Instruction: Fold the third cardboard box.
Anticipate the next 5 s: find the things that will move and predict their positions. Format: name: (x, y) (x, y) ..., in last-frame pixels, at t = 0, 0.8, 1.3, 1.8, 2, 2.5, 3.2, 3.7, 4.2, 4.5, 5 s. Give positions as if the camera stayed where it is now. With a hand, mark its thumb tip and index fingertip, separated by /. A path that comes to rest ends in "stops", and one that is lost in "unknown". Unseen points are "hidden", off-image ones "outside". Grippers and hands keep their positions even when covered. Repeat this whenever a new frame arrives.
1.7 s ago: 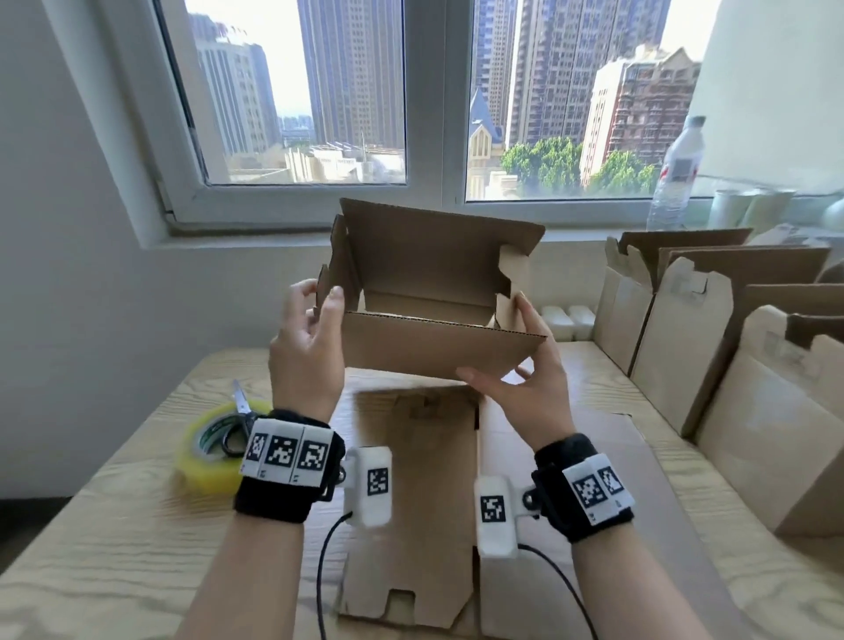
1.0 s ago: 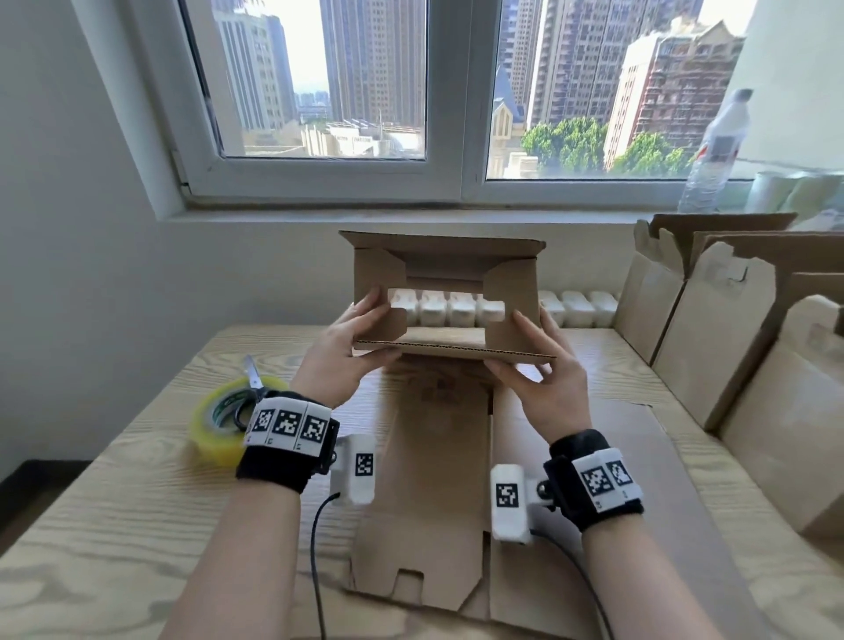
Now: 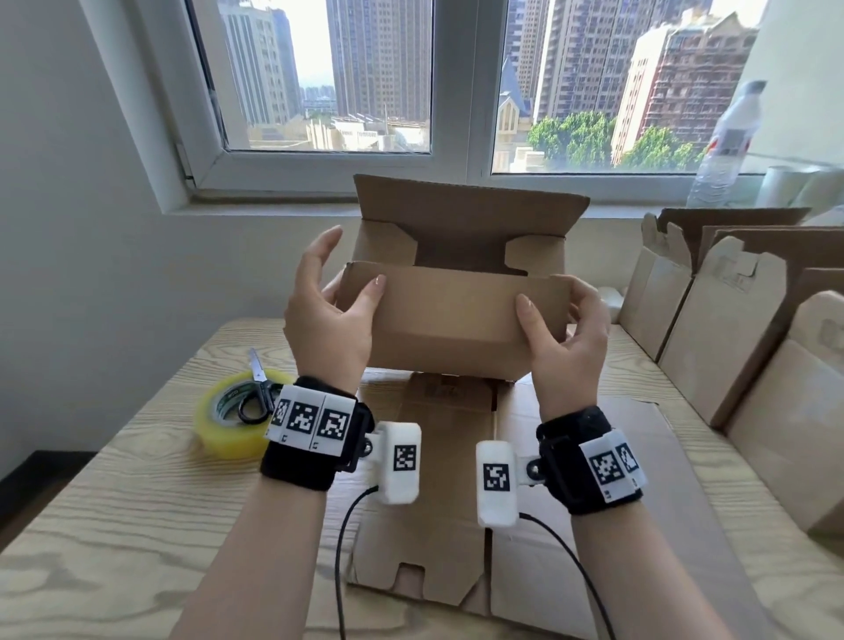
brown cardboard box: (459, 284) (449, 308) (455, 317) (460, 333) (460, 332) (449, 340) (452, 347) stops
yellow tape roll: (241, 414) (241, 414) (241, 414) (241, 414) (241, 414) (241, 414) (241, 414) (241, 414) (260, 423) (242, 412) (227, 370)
black-handled scissors: (260, 388) (260, 388) (260, 388) (260, 388) (260, 388) (260, 388) (260, 388) (260, 388) (269, 401) (301, 392) (260, 463)
left hand: (383, 275)/(337, 230) (388, 319)/(343, 239) (389, 322)/(373, 282) (398, 361)/(388, 348) (398, 359)/(386, 351) (375, 344)/(364, 327) (255, 378)/(232, 369) (242, 430)/(234, 410) (263, 464)/(250, 438) (261, 431)/(240, 417) (235, 385)/(222, 388)
right hand: (524, 298)/(550, 282) (513, 329)/(552, 260) (500, 324)/(534, 295) (511, 369)/(552, 336) (510, 377)/(555, 314) (461, 358)/(507, 287) (282, 390)/(296, 359) (267, 447)/(262, 432) (254, 434)/(268, 432) (311, 384)/(329, 405) (299, 416)/(296, 403)

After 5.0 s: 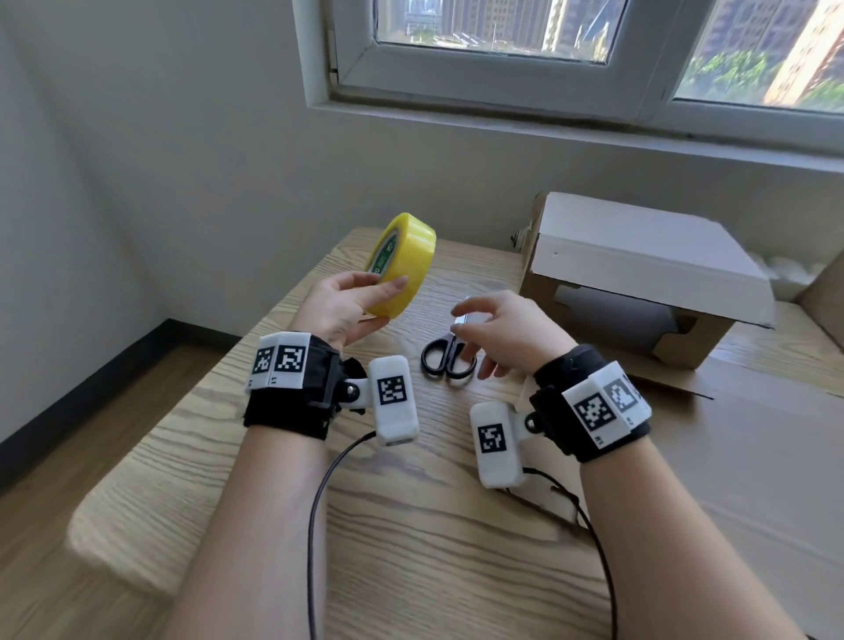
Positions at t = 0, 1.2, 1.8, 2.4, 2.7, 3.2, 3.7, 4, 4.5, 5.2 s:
yellow tape roll: (400, 264) (451, 316) (417, 321) (412, 321) (416, 324) (429, 320) (430, 299) (447, 318) (451, 316) (561, 300)
strip of clear tape: hidden hidden hidden hidden hidden (466, 276) (508, 244) (513, 253) (591, 263) (726, 329)
left hand: (404, 281)/(387, 282) (471, 302)/(463, 290) (413, 244)/(416, 295) (406, 256)/(379, 309) (410, 262)/(380, 309) (432, 249)/(388, 299) (436, 238)/(413, 276) (456, 256)/(439, 291) (456, 266)/(450, 284) (508, 239)/(543, 255)
right hand: (456, 324)/(448, 312) (455, 269)/(474, 298) (436, 281)/(459, 291) (450, 289)/(461, 304) (451, 261)/(468, 296) (491, 260)/(499, 283) (544, 230)/(534, 264) (560, 212)/(544, 244) (674, 242)/(647, 266) (822, 350)/(824, 333)

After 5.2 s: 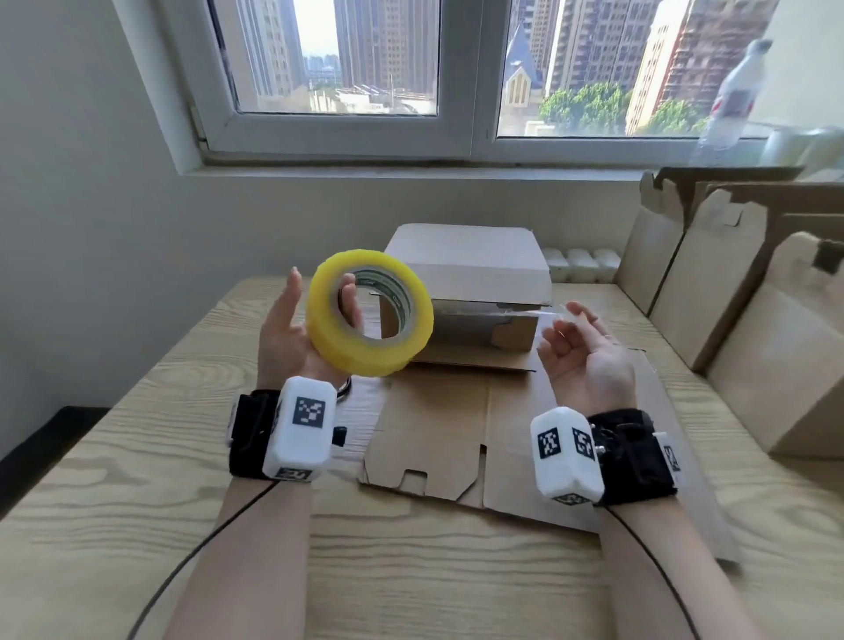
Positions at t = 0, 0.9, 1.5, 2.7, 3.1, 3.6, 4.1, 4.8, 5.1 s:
yellow tape roll: (369, 313) (315, 302) (350, 309) (326, 306) (347, 324) (375, 330) (350, 328) (353, 333) (313, 316)
strip of clear tape: (494, 313) (405, 359) (415, 372) (421, 367) (438, 367) (469, 361) (466, 350) (489, 333) (484, 323)
left hand: (304, 273)/(354, 280) (314, 276)/(323, 255) (345, 283)/(372, 253) (298, 281)/(330, 255) (331, 284)/(357, 264) (436, 339)/(415, 335) (415, 325)/(336, 261) (394, 295)/(354, 261) (385, 304)/(320, 249)
right hand: (574, 317)/(567, 304) (436, 381)/(427, 375) (426, 399)/(418, 369) (462, 384)/(454, 365) (480, 370)/(480, 366) (534, 350)/(510, 336) (534, 343)/(527, 342) (595, 325)/(584, 319) (621, 320)/(612, 318)

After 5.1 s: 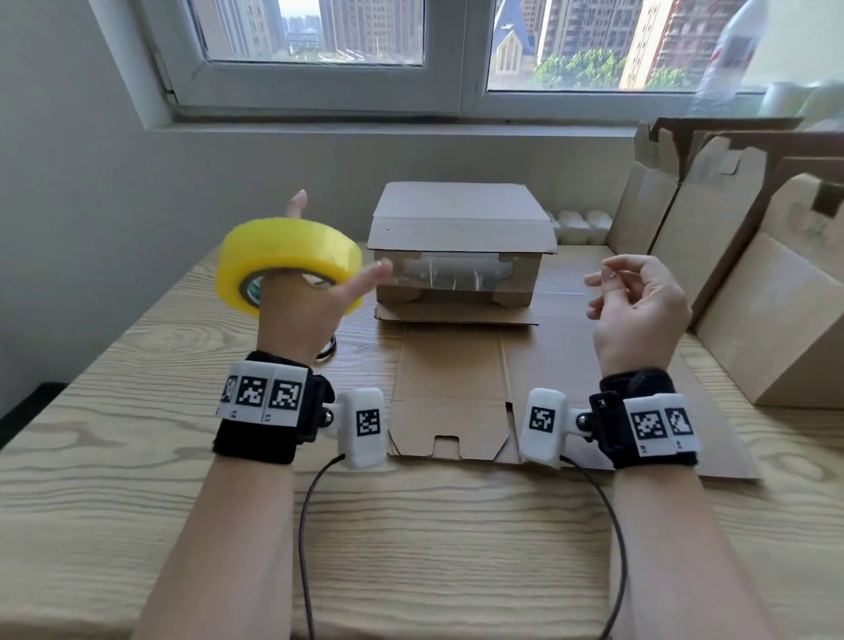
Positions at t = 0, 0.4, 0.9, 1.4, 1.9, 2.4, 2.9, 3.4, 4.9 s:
yellow tape roll: (290, 267) (269, 269) (247, 269) (175, 297) (186, 297) (190, 297) (189, 304) (190, 307) (162, 323)
black-handled scissors: (324, 346) (324, 346) (324, 346) (324, 346) (324, 346) (308, 340) (331, 382) (361, 419) (270, 366)
strip of clear tape: (472, 273) (466, 278) (450, 289) (399, 330) (328, 329) hidden hidden hidden hidden
left hand: (367, 252)/(296, 196) (362, 266)/(298, 203) (338, 275)/(288, 209) (268, 275)/(239, 241) (283, 275)/(257, 257) (307, 293)/(264, 282) (286, 301)/(264, 255) (279, 301)/(239, 250) (272, 295)/(221, 323)
right hand: (613, 270)/(605, 267) (615, 274)/(608, 271) (579, 297)/(575, 292) (505, 360)/(511, 323) (358, 314)/(346, 318) (268, 369)/(290, 363) (299, 407)/(326, 408) (337, 452)/(356, 418) (278, 380)/(266, 399)

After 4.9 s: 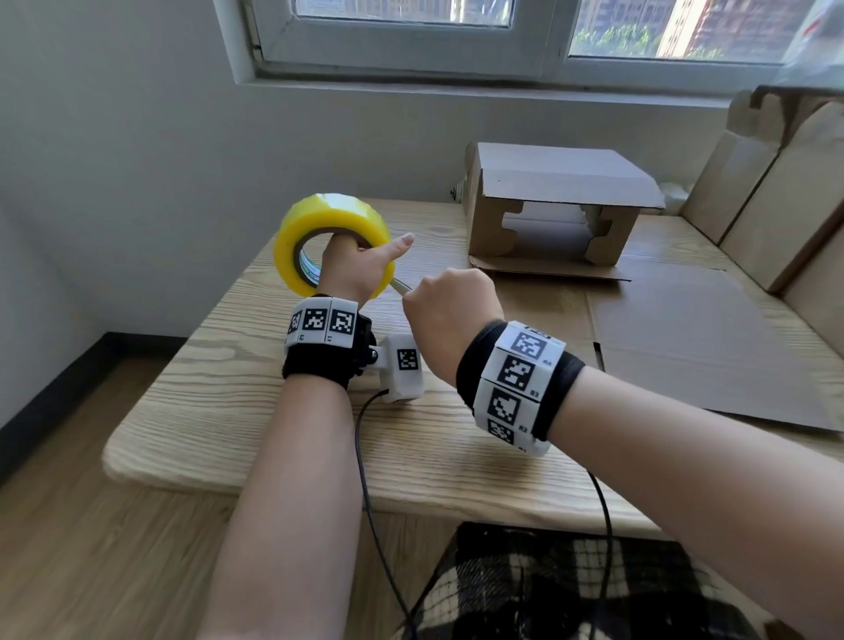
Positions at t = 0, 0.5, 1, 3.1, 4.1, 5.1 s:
yellow tape roll: (334, 248) (324, 247) (405, 257) (662, 286) stops
black-handled scissors: (411, 297) (444, 318) (536, 264) (737, 345) stops
strip of clear tape: hidden hidden hidden hidden (559, 288) (513, 263)
left hand: (412, 233)/(372, 255) (395, 230)/(353, 254) (432, 240)/(404, 271) (584, 286)/(527, 278) (543, 301)/(561, 270) (530, 223)/(531, 225)
right hand: (433, 305)/(426, 319) (444, 321)/(479, 324) (514, 258)/(523, 292) (578, 304)/(589, 309) (576, 300)/(570, 295) (533, 314)/(540, 314)

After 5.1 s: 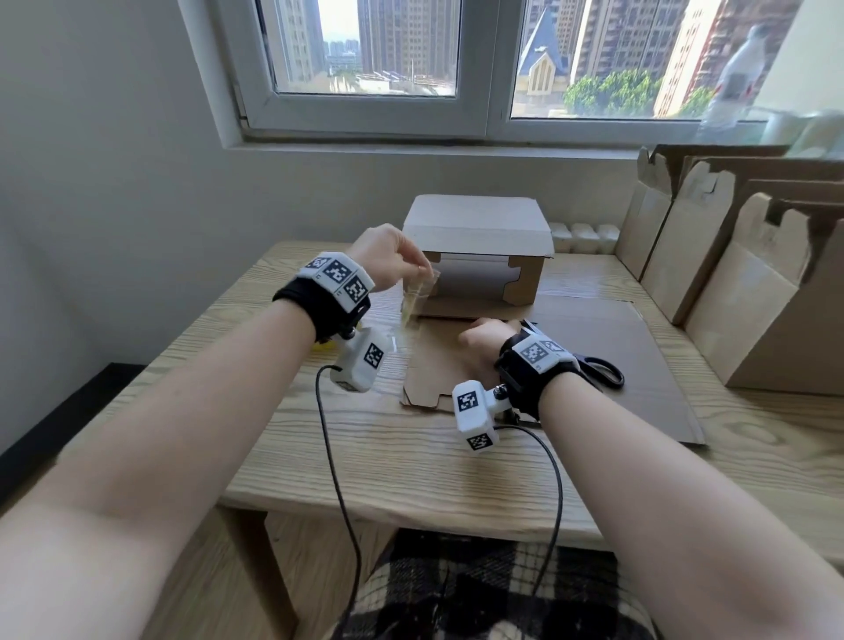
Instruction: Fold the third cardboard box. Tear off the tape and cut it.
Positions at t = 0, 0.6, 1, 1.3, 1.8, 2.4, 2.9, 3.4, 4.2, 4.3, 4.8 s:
brown cardboard box: (475, 255) (475, 255) (475, 255) (475, 255) (475, 255) (475, 255) (475, 255) (475, 255) (472, 245) (470, 242) (477, 191)
strip of clear tape: (415, 301) (457, 280) (476, 275) (482, 249) (469, 235) (479, 249) (478, 248) (473, 237) (467, 225) (466, 215) (472, 97)
left hand: (426, 268)/(430, 269) (457, 209)/(466, 218) (456, 226)/(462, 214) (462, 214)/(467, 201) (397, 222)/(394, 209) (415, 227)/(408, 215) (410, 216)/(409, 213) (406, 213)/(403, 213) (424, 237)/(389, 194) (423, 227)/(387, 185) (423, 140)/(379, 81)
right hand: (454, 345)/(468, 345) (486, 274)/(481, 270) (476, 269)/(498, 255) (491, 235)/(490, 229) (541, 243)/(550, 240) (579, 240)/(562, 244) (538, 273)/(559, 246) (543, 256)/(544, 252) (544, 217)/(560, 193) (541, 212)/(560, 187) (550, 111)/(578, 72)

